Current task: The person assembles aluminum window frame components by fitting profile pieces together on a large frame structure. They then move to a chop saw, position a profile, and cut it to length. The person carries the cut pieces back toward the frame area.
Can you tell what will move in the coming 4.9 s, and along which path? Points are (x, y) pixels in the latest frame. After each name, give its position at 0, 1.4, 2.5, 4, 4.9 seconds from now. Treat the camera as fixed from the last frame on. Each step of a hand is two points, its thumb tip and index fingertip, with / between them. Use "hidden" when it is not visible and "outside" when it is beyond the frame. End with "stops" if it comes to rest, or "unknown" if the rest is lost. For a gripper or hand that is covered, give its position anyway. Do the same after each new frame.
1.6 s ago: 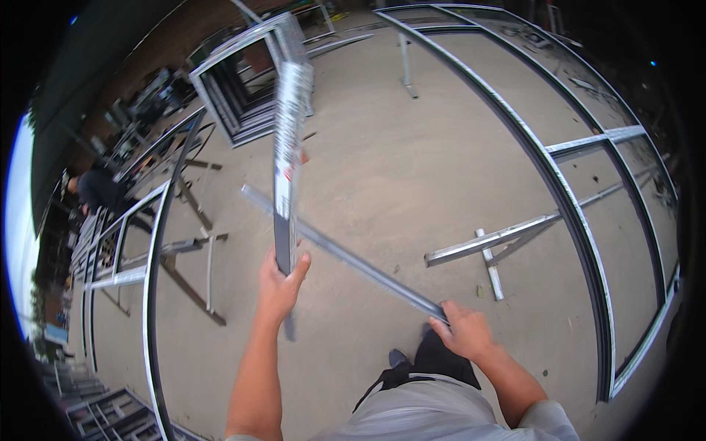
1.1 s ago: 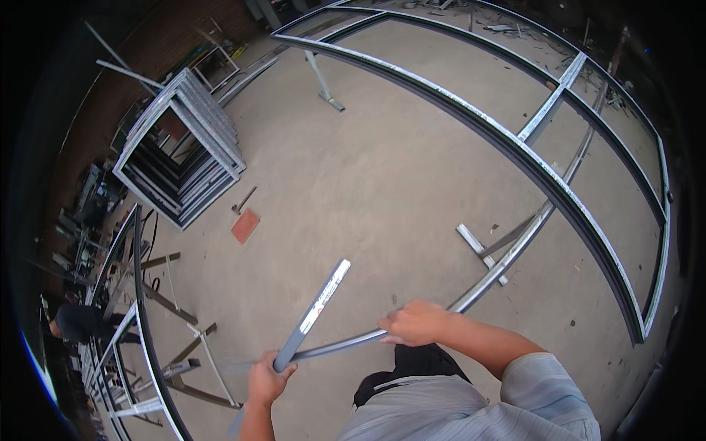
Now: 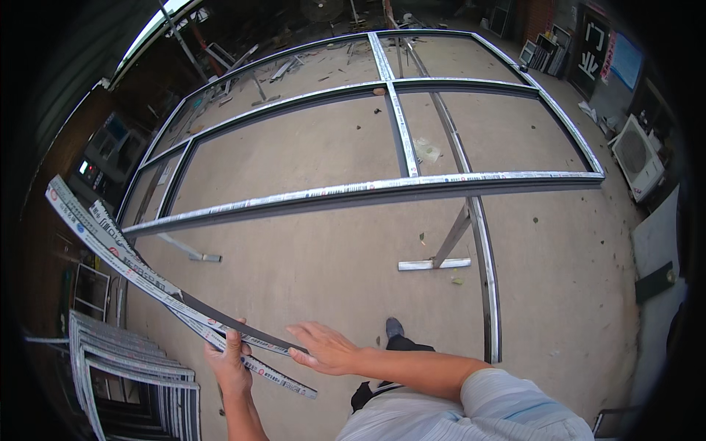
grey aluminum profile strip with printed film: (165, 292) (413, 119) (423, 122) (412, 120) (388, 108)
grey aluminum profile strip with printed film: (190, 316) (288, 176) (267, 182) (269, 185) (275, 199)
grey aluminum profile strip with printed film: (190, 314) (291, 175) (268, 184) (272, 186) (274, 197)
left hand: (232, 329)/(229, 326) (286, 202)/(279, 207) (274, 209)/(268, 215) (278, 211)/(271, 215) (271, 217)/(271, 217)
right hand: (293, 353)/(292, 329) (427, 156)/(430, 168) (431, 151)/(436, 163) (418, 162)/(425, 171) (294, 193)/(280, 172)

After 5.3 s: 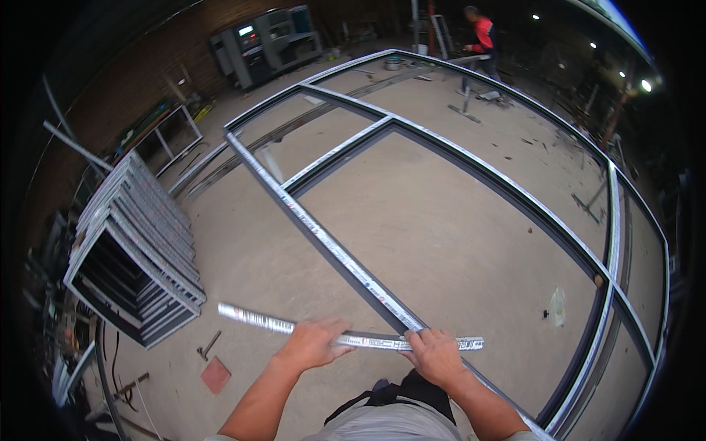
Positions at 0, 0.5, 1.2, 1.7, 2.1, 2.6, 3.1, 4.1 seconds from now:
grey aluminum profile strip with printed film: (344, 338) (270, 236) (230, 192) (256, 167) (282, 163) (289, 161) (319, 136) (338, 162)
grey aluminum profile strip with printed film: (346, 341) (277, 227) (265, 177) (286, 155) (318, 166) (360, 175) (402, 253) (399, 247)
left hand: (351, 348)/(349, 329) (320, 266)/(319, 266) (247, 204)/(257, 208) (248, 166)/(240, 158) (269, 161)/(273, 146) (279, 150)/(284, 141) (297, 150)/(297, 161) (326, 168)/(325, 187)
right hand: (403, 352)/(410, 337) (349, 283)/(359, 289) (295, 234)/(308, 240) (303, 202)/(314, 208) (323, 207)/(333, 215) (333, 210)/(339, 223) (360, 271)/(360, 283) (360, 266)/(360, 279)

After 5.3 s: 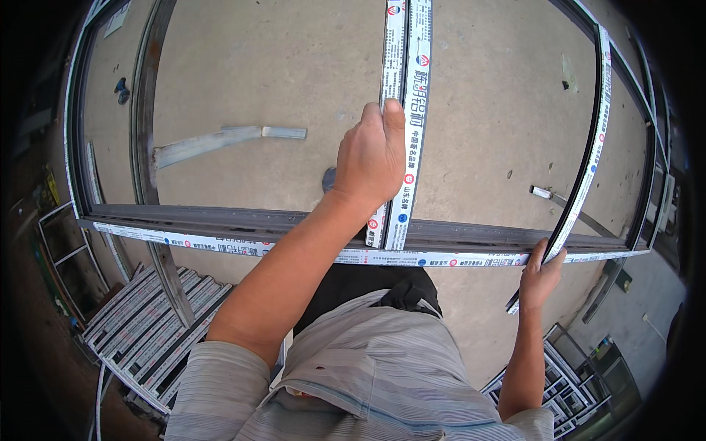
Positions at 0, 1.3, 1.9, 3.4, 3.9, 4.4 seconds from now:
grey aluminum profile strip with printed film: (392, 77) (400, 34) (397, 43) (380, 40) (398, 56) (393, 19)
grey aluminum profile strip with printed film: (586, 182) (563, 149) (442, 56) (522, 179) (539, 168) (418, 131)
left hand: (399, 103)/(392, 129) (422, 136)/(380, 132) (422, 142)/(403, 128) (387, 106)/(350, 100) (395, 169)/(349, 158) (352, 234)/(339, 207)
right hand: (544, 240)/(548, 246) (531, 232)/(537, 236) (414, 103)/(408, 110) (495, 257)/(493, 232) (513, 248)/(510, 235) (457, 230)/(432, 216)

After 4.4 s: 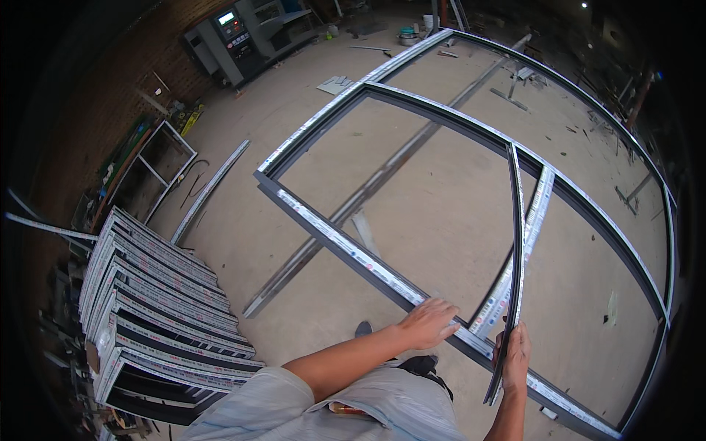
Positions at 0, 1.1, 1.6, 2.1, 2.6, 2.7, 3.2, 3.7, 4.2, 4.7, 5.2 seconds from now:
grey aluminum profile strip with printed film: (517, 276) (352, 155) (341, 143) (330, 147) (321, 147) (319, 148) (312, 147) (310, 150) (312, 151) (308, 150) (305, 154)
left hand: (455, 326)/(453, 311) (280, 257)/(277, 252) (263, 226)/(264, 225) (253, 210)/(255, 210) (249, 202)/(252, 202) (251, 197)/(253, 198) (260, 189)/(255, 186) (269, 187)/(258, 185) stops
right hand: (518, 323)/(504, 324) (347, 169)/(347, 179) (333, 153)/(333, 162) (321, 155)/(322, 163) (312, 153)/(314, 161) (310, 150)/(313, 159) (305, 144)/(310, 155) (303, 143)/(311, 155) (306, 141)/(313, 155) (307, 141)/(305, 153) (306, 139)/(305, 152)

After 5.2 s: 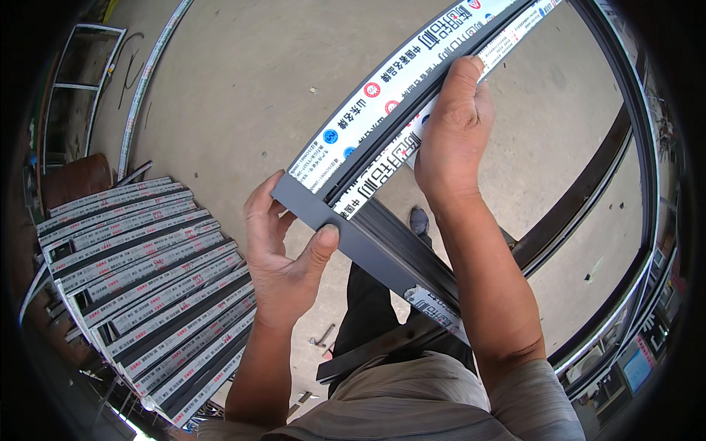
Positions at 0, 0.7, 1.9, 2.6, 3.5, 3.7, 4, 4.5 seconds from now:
grey aluminum profile strip with printed film: (447, 97) (459, 98) (463, 77) (464, 82) (560, 186) (539, 231) (494, 374) (517, 397)
left hand: (341, 235)/(280, 176) (342, 232)/(285, 175) (340, 229)/(286, 176) (344, 229)/(288, 173) (313, 208)/(256, 166) (373, 281)/(321, 241) (481, 380)/(522, 372) (504, 406)/(517, 395)
right hand: (472, 57)/(431, 74) (480, 58)/(437, 73) (470, 57)/(433, 72) (478, 67)/(434, 66) (525, 229)/(509, 227) (502, 321)/(510, 297) (482, 378)/(497, 367) (501, 409)/(506, 407)

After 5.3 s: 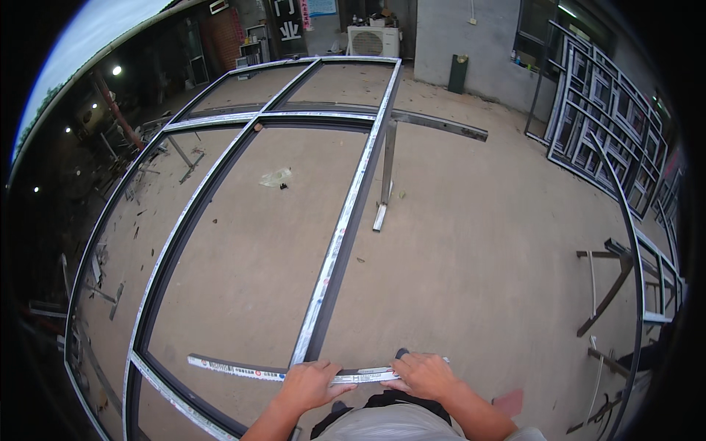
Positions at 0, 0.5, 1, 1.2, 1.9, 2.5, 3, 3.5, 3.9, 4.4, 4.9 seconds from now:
grey aluminum profile strip with printed film: (325, 106) (325, 106) (325, 106) (325, 106) (331, 104) (330, 106) (324, 97) (352, 56) (343, 71) (339, 79) (329, 86)
grey aluminum profile strip with printed film: (325, 377) (374, 278) (362, 187) (349, 179) (356, 179) (357, 180) (354, 179) (322, 125) (327, 106) (328, 110) (323, 120)
left hand: (354, 387)/(337, 373) (409, 282)/(390, 278) (381, 194)/(368, 192) (361, 179)/(350, 180) (363, 182)/(350, 179) (362, 181)/(349, 181) (360, 178)/(351, 179) (337, 124)/(327, 126) (350, 106)/(340, 111) (349, 110)/(337, 118) (338, 119)/(326, 126)
right hand: (386, 382)/(402, 370) (436, 283)/(447, 274) (434, 169)/(440, 166) (430, 122)/(430, 121) (355, 123)/(361, 135) (351, 124)/(361, 136) (358, 116)/(363, 120) (383, 90)/(387, 94) (390, 107)/(394, 108) (388, 116)/(393, 114) (376, 121)/(380, 118)

